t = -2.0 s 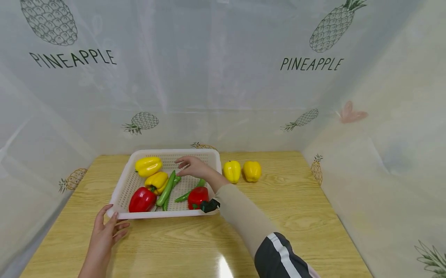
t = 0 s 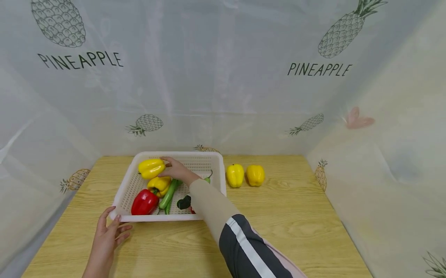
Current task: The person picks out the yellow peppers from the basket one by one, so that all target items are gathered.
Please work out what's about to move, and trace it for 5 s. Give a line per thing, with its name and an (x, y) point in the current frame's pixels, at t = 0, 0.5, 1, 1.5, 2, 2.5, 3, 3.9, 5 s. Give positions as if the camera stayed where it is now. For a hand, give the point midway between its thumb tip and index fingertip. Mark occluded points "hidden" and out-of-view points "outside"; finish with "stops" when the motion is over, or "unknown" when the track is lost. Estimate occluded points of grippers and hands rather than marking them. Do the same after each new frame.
yellow bell pepper: (152, 168) (151, 169) (150, 169) (149, 168) (149, 168) (159, 167) (171, 167) (191, 164) (209, 167)
right hand: (156, 168) (155, 168) (156, 169) (153, 169) (153, 169) (163, 167) (176, 165) (195, 163) (215, 168)

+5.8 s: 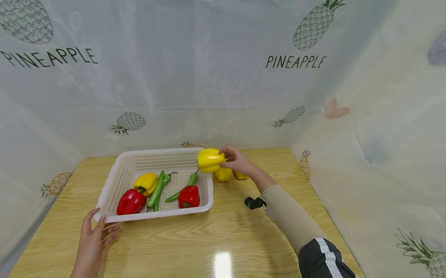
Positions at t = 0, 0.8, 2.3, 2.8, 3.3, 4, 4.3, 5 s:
yellow bell pepper: (210, 160) (229, 159) (256, 159) (260, 159) (262, 163) stops
right hand: (219, 160) (239, 161) (265, 164) (268, 165) (270, 168) (271, 171) stops

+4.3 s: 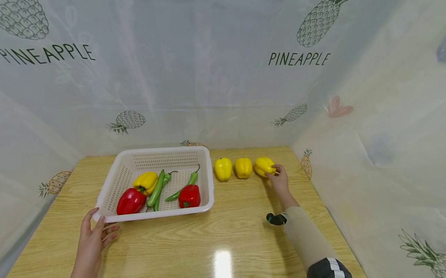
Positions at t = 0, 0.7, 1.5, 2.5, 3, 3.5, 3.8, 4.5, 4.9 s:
right hand: (272, 171) (271, 173) (269, 175) (261, 170) (244, 172) (228, 175) (216, 177) (197, 183) (191, 183)

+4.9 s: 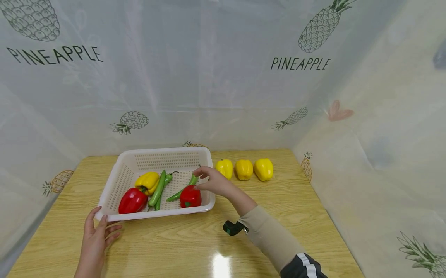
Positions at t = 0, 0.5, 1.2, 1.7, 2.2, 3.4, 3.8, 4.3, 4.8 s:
right hand: (192, 183) (179, 188) (160, 195) (153, 194) (147, 195) (144, 185) stops

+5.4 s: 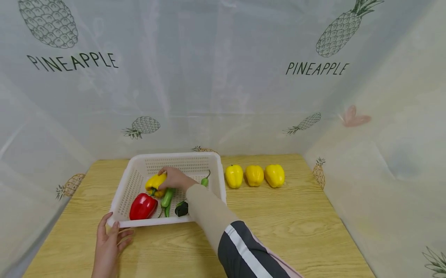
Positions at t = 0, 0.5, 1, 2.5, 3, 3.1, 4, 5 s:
yellow bell pepper with green stem: (157, 185) (162, 180) (162, 181) (192, 184) (204, 185) (206, 185) (235, 185) (255, 197)
right hand: (156, 185) (160, 180) (160, 179) (194, 188) (206, 189) (209, 190) (240, 188) (260, 199)

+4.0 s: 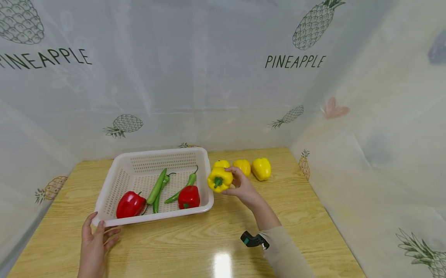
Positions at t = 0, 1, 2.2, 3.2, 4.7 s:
yellow bell pepper with green stem: (220, 180) (240, 191) (267, 186) (276, 184) (283, 172)
right hand: (224, 183) (244, 193) (274, 188) (281, 187) (288, 171)

